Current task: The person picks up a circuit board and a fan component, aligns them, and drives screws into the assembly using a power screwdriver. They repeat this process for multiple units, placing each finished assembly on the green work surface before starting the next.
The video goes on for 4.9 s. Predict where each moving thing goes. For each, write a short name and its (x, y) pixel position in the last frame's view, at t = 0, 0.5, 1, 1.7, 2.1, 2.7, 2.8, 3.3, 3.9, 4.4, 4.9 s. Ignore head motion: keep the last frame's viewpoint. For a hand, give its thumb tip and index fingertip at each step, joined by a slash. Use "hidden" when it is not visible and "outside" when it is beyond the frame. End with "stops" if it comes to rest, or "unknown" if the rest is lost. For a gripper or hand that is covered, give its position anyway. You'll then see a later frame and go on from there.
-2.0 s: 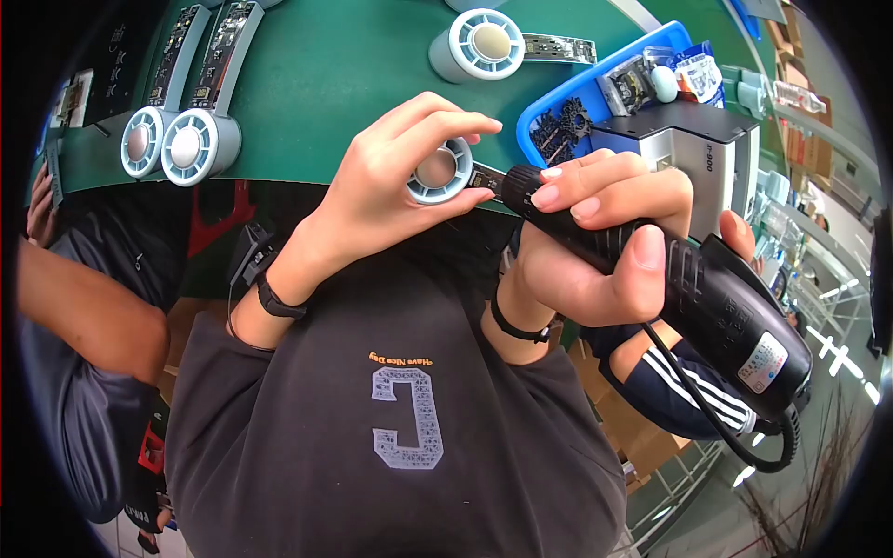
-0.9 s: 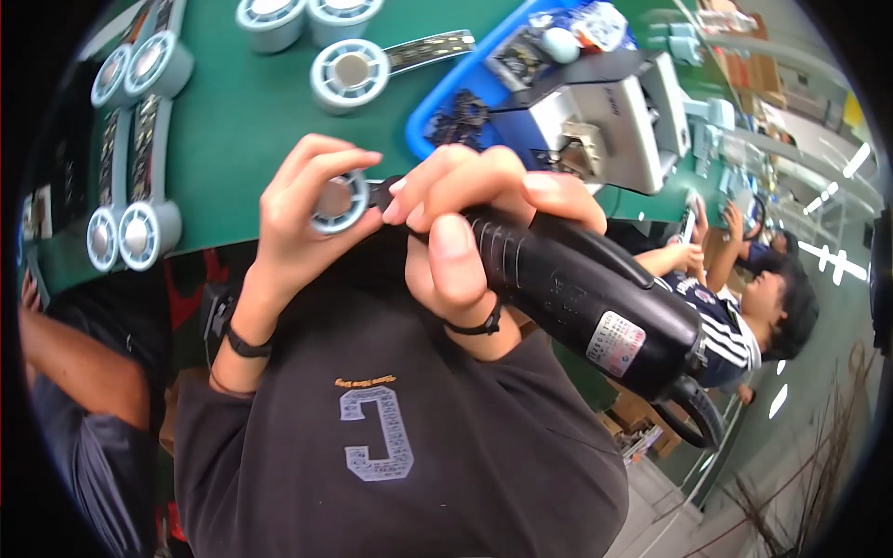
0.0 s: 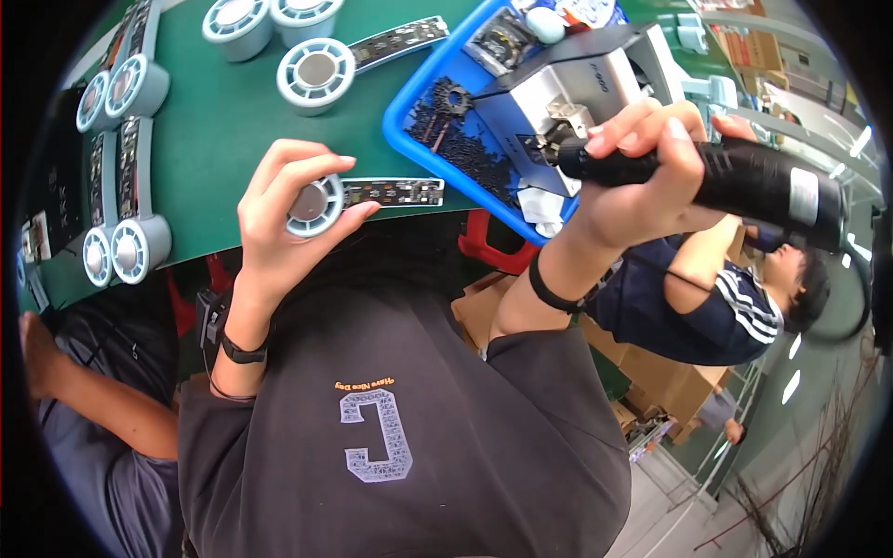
black power screwdriver: (719, 176) (537, 312) (498, 277) (484, 310) (607, 382) (593, 293) (589, 289) (577, 261) (556, 256) (547, 211) (533, 216)
light blue fan assembly with circuit board: (349, 195) (358, 195) (360, 192) (358, 194) (315, 195) (276, 144) (271, 151) (271, 151) (287, 128) (335, 126) outside
light blue fan assembly with circuit board: (356, 59) (356, 59) (356, 59) (356, 59) (356, 59) (356, 59) (356, 59) (354, 54) (289, 82) (332, 72) hidden
left hand: (369, 206)/(350, 159) (376, 206)/(359, 159) (364, 206)/(362, 158) (366, 208)/(357, 166) (302, 214)/(298, 181) (272, 165)/(258, 122) (296, 138)/(277, 86) (328, 92)/(323, 31) (285, 145)/(286, 94) (322, 142)/(326, 96) unknown
right hand: (680, 137)/(735, 108) (501, 282)/(613, 185) (441, 231)/(539, 143) (378, 245)/(458, 199) (560, 359)/(666, 317) (526, 262)/(603, 223) (525, 256)/(600, 218) (510, 228)/(581, 196) (478, 220)/(542, 183) (492, 202)/(524, 167) (474, 207)/(506, 171)

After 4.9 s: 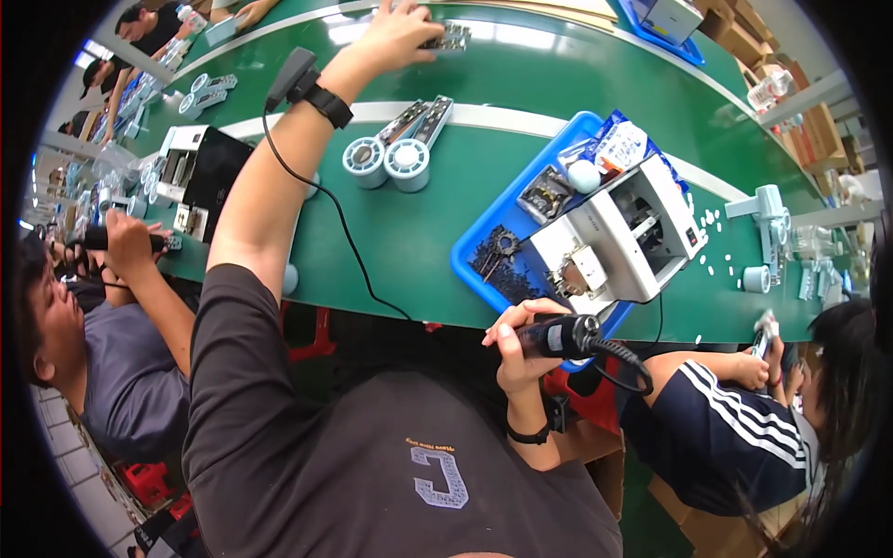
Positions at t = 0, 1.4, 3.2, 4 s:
black power screwdriver: (551, 336) (664, 366) (525, 325) (684, 341)
light blue fan assembly with circuit board: (420, 142) (403, 294) (416, 294) (423, 294)
left hand: (429, 55)/(433, 34) (390, 307)/(395, 289) (428, 308)/(430, 290) (424, 307)/(428, 289)
right hand: (505, 323)/(532, 298) (655, 325)/(725, 310) (498, 288)/(546, 256) (662, 294)/(724, 266)

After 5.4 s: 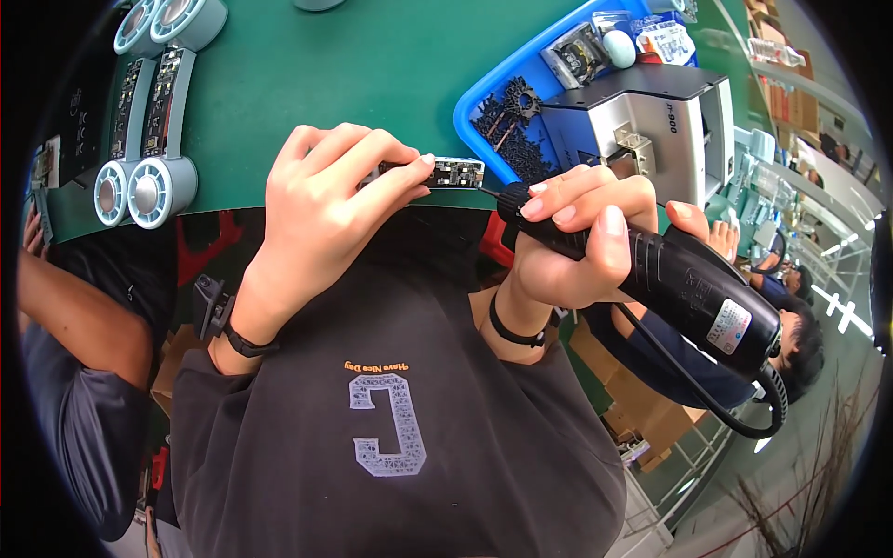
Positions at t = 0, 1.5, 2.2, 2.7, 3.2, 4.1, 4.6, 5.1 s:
black power screwdriver: (649, 269) (736, 280) (739, 269) (742, 278) (753, 257) (621, 321) (623, 325) (679, 339)
light blue fan assembly with circuit board: hidden (387, 175) (402, 177) hidden hidden (402, 181) (417, 181) (417, 181)
right hand: (616, 221)/(678, 178) (737, 220)/(779, 231) (736, 216)/(784, 223) (740, 225)/(787, 230) (741, 217)/(786, 207) (672, 323)/(755, 266) (674, 339)/(763, 274) (709, 348)/(762, 323)

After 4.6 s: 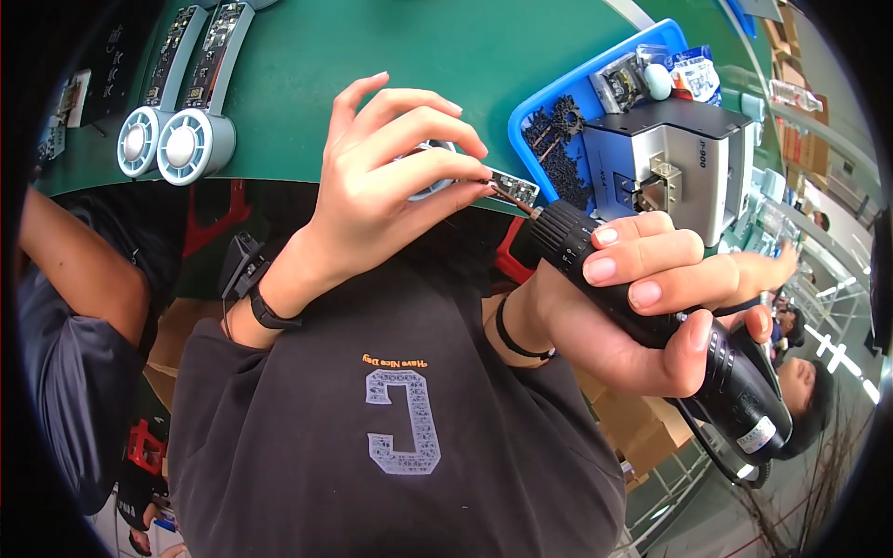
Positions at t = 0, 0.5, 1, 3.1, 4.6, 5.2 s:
black power screwdriver: (670, 328) (696, 351) (722, 349) (642, 261) (736, 289) (643, 310)
light blue fan assembly with circuit board: (467, 176) (467, 176) (467, 176) hidden (450, 171) (463, 173)
left hand: (474, 184)/(472, 176) (529, 129)/(550, 108) (433, 184)/(454, 128) unknown
right hand: (708, 343)/(781, 292) (722, 362)/(767, 342) (747, 338)/(773, 332) (574, 184)/(669, 165) (737, 246)/(766, 217) (609, 291)/(655, 232)

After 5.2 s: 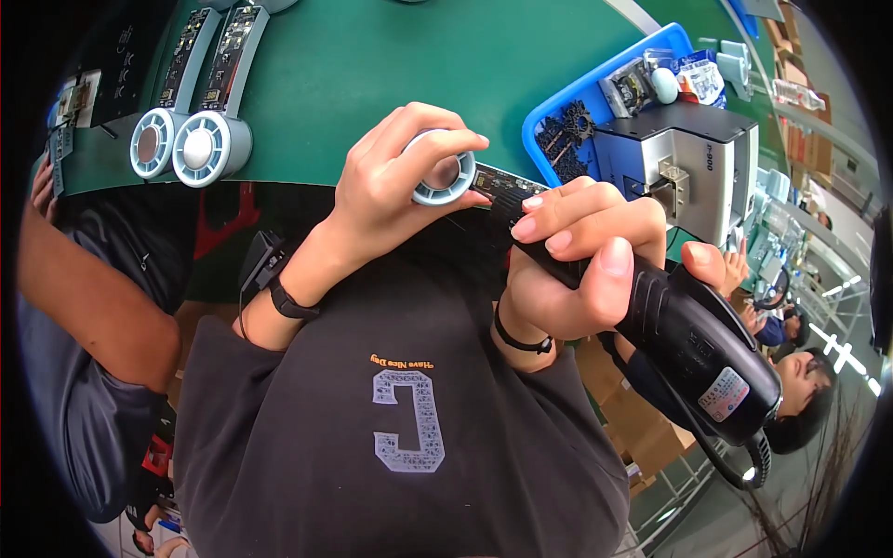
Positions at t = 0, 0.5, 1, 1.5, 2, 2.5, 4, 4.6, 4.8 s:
black power screwdriver: (656, 307) (646, 314) (605, 341) (615, 329) (668, 342) (673, 306) (712, 313) (692, 258) (681, 252)
light blue fan assembly with circuit board: (477, 177) (478, 175) (481, 176) (476, 178) (436, 48) (415, 50) stops
light blue fan assembly with circuit board: outside outside outside outside outside outside (454, 165) (448, 164) (445, 164)
left hand: (480, 194)/(481, 144) (478, 191)/(481, 143) (475, 187)/(478, 146) (465, 188)/(479, 157) (434, 62)/(445, 18) outside (446, 179)/(469, 152) (445, 181)/(475, 147) (447, 179)/(462, 151)
right hand: (624, 290)/(666, 234) (607, 260)/(637, 215) (554, 259)/(649, 268) (529, 233)/(615, 235) (636, 293)/(699, 288) (640, 254)/(695, 249) (709, 267)/(694, 244) (670, 204)/(695, 179) (636, 182)/(718, 172)

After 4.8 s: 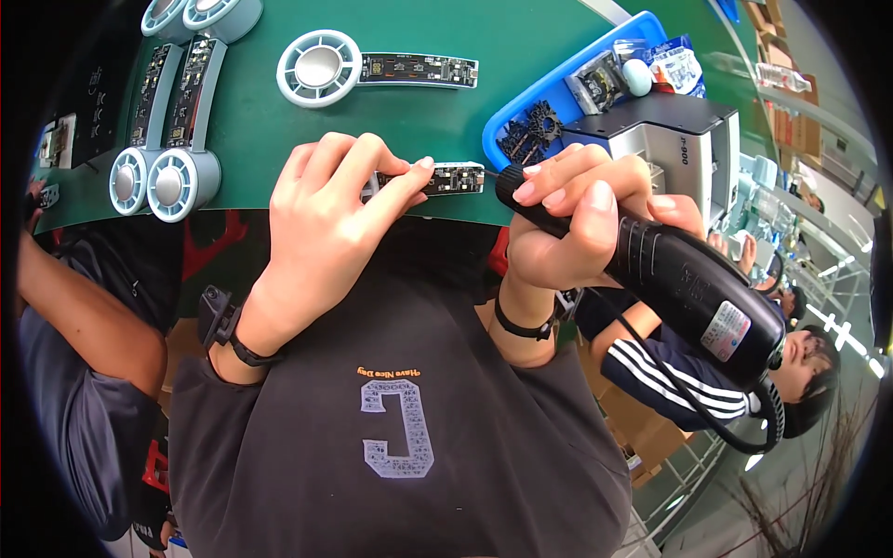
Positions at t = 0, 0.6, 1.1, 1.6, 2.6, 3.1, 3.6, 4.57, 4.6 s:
black power screwdriver: (649, 258) (655, 251) (658, 236) (718, 338) (648, 298) (650, 304) (645, 373) (643, 306) (643, 306)
right hand: (597, 187)/(689, 169) (591, 190)/(689, 164) (587, 164)/(668, 147) (740, 340)/(741, 314) (622, 246)/(602, 238) (627, 255)/(620, 235) (652, 373)/(747, 341) (624, 257)/(598, 254) (623, 258)/(598, 254)

